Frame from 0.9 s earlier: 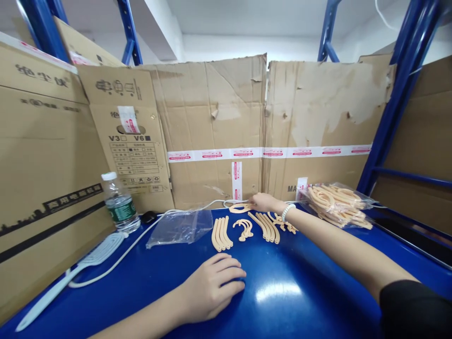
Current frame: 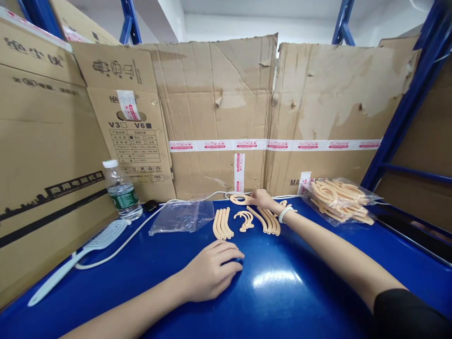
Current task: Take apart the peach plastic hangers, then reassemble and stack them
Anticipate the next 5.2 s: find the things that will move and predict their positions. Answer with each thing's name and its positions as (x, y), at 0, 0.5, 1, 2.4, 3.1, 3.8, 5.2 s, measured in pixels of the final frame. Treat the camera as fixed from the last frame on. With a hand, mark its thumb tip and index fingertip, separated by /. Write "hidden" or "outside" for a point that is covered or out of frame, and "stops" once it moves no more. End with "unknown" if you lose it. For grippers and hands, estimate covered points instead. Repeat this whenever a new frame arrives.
peach folding hanger (main arm): (241, 200) (248, 193) (255, 254) (238, 256) (233, 274) (223, 258) (229, 259)
peach hanger end piece: hidden hidden hidden (271, 231) (281, 284) (297, 194) (284, 205)
left hand: (234, 269)/(243, 271) (232, 264)/(242, 264) (248, 264)/(248, 256) (240, 248)/(235, 263) (242, 264)/(247, 283) (234, 231)/(240, 239) (234, 230)/(239, 232)
right hand: (246, 201)/(247, 198) (255, 184)/(254, 185) (256, 236)/(257, 235) (251, 245)/(251, 247) (259, 268)/(243, 269) (298, 205)/(292, 196) (282, 219)/(275, 216)

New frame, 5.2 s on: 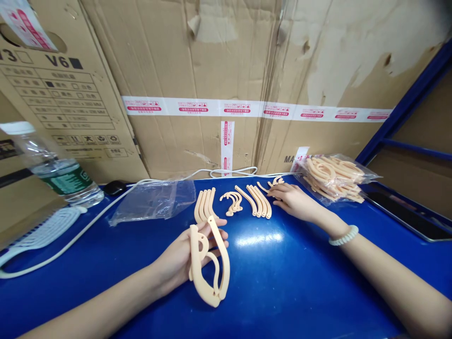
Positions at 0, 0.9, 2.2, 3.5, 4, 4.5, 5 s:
peach folding hanger (main arm): (208, 266) (215, 253) (213, 241) stops
curved peach hanger arm: (223, 254) (226, 230) (295, 183) (282, 207) (281, 193) (276, 197) (272, 198)
peach hanger hook: (215, 268) (222, 252) (223, 239) stops
left hand: (217, 223)/(224, 222) (216, 227)/(226, 217) (216, 226)/(222, 241) stops
right hand: (274, 201)/(266, 198) (229, 269)/(226, 269) (282, 199)/(280, 203) (289, 202)/(280, 211) (278, 213)/(280, 214) (278, 201)/(278, 204) (273, 203)/(278, 209)

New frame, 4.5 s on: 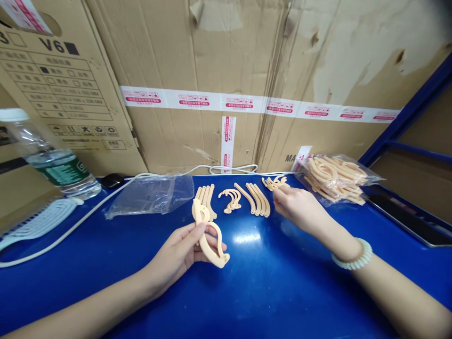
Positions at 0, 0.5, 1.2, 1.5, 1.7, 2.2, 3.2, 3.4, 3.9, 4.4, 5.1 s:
peach folding hanger (main arm): (210, 236) (208, 237) (208, 237) (208, 237) (209, 236) (208, 237) (205, 249) (201, 244) (204, 237) (211, 255) (182, 257)
curved peach hanger arm: (275, 196) (272, 197) (267, 197) (265, 194) (263, 192) (260, 188) (267, 199) stops
peach hanger end piece: hidden hidden hidden hidden hidden hidden (220, 232) (220, 232) (249, 251) (249, 265) (283, 195)
peach hanger hook: (219, 234) (218, 235) (218, 235) (217, 235) hidden hidden (229, 279) (220, 272) (212, 269) (202, 284) (201, 268)
left hand: (211, 224)/(217, 236) (210, 223)/(216, 237) (212, 223)/(217, 237) (212, 222)/(217, 236) (212, 223)/(218, 237) (212, 222)/(217, 236) (218, 236)/(223, 234) (213, 233)/(218, 236) (211, 237)/(217, 225) (216, 250)/(210, 256) (210, 222)/(207, 234)
right hand: (277, 200)/(277, 203) (272, 201)/(277, 208) (281, 209)/(274, 211) unknown

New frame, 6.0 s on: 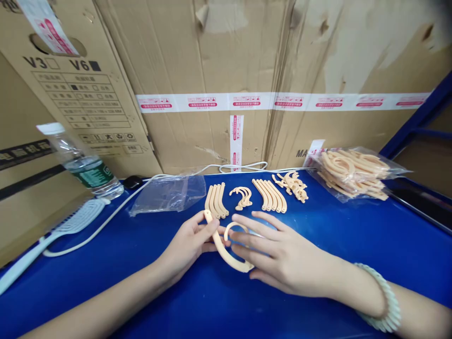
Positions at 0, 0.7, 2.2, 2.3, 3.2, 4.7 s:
peach folding hanger (main arm): (222, 250) (231, 247) (206, 202) (206, 202) (204, 196) hidden
peach hanger hook: (239, 231) (261, 226) (268, 225) (268, 225) (253, 201) hidden
left hand: (224, 217)/(221, 222) (235, 255)/(240, 241) (216, 232)/(222, 233) (216, 232)/(224, 232) (214, 221)/(214, 219) (240, 224)/(237, 200)
right hand: (252, 266)/(233, 247) (248, 266)/(250, 259) (258, 230)/(257, 234) (258, 229)/(257, 233) (253, 212)/(250, 211) (260, 212)/(258, 191)

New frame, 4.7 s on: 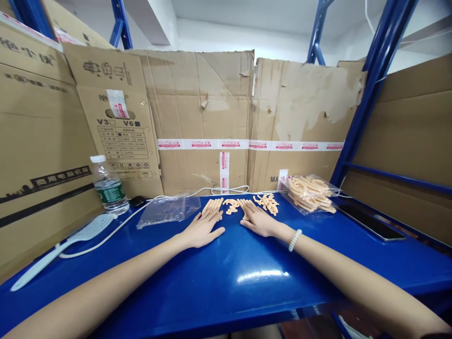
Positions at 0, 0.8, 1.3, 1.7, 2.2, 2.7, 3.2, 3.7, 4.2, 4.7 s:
left hand: (225, 229)/(224, 212) (217, 229)/(220, 214) (211, 229)/(215, 227) (211, 229)/(215, 229) (211, 229)/(216, 228) (212, 228)/(217, 228) (203, 217)/(210, 216) (201, 221)/(209, 217) (204, 219)/(208, 219) (207, 220)/(210, 222)
right hand: (241, 221)/(240, 206) (247, 216)/(243, 205) (249, 219)/(244, 220) (262, 207)/(256, 202) (264, 206)/(259, 199) (262, 205)/(260, 196) (263, 201)/(260, 200) (235, 209)/(233, 205) (227, 208)/(231, 210) (234, 204)/(233, 205)

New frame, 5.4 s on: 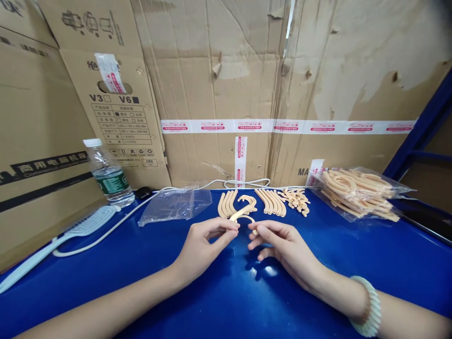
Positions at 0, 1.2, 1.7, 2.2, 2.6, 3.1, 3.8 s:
peach folding hanger (main arm): (234, 218) (220, 230) (221, 239) (218, 241) (221, 240) (221, 233) (219, 226)
peach hanger hook: (250, 222) (256, 222) (255, 223) (256, 224) (257, 228) (258, 230) (245, 221)
left hand: (235, 232)/(240, 233) (242, 247)/(241, 242) (242, 250)/(245, 251) (243, 254)/(245, 256) (245, 257)/(246, 258) (246, 254)/(242, 248) (247, 247)/(243, 241)
right hand: (256, 227)/(249, 229) (251, 239)/(248, 240) (250, 240)/(247, 243) (249, 241)/(251, 244) (246, 245)/(253, 247) (244, 247)/(249, 250) (267, 210)/(261, 215)

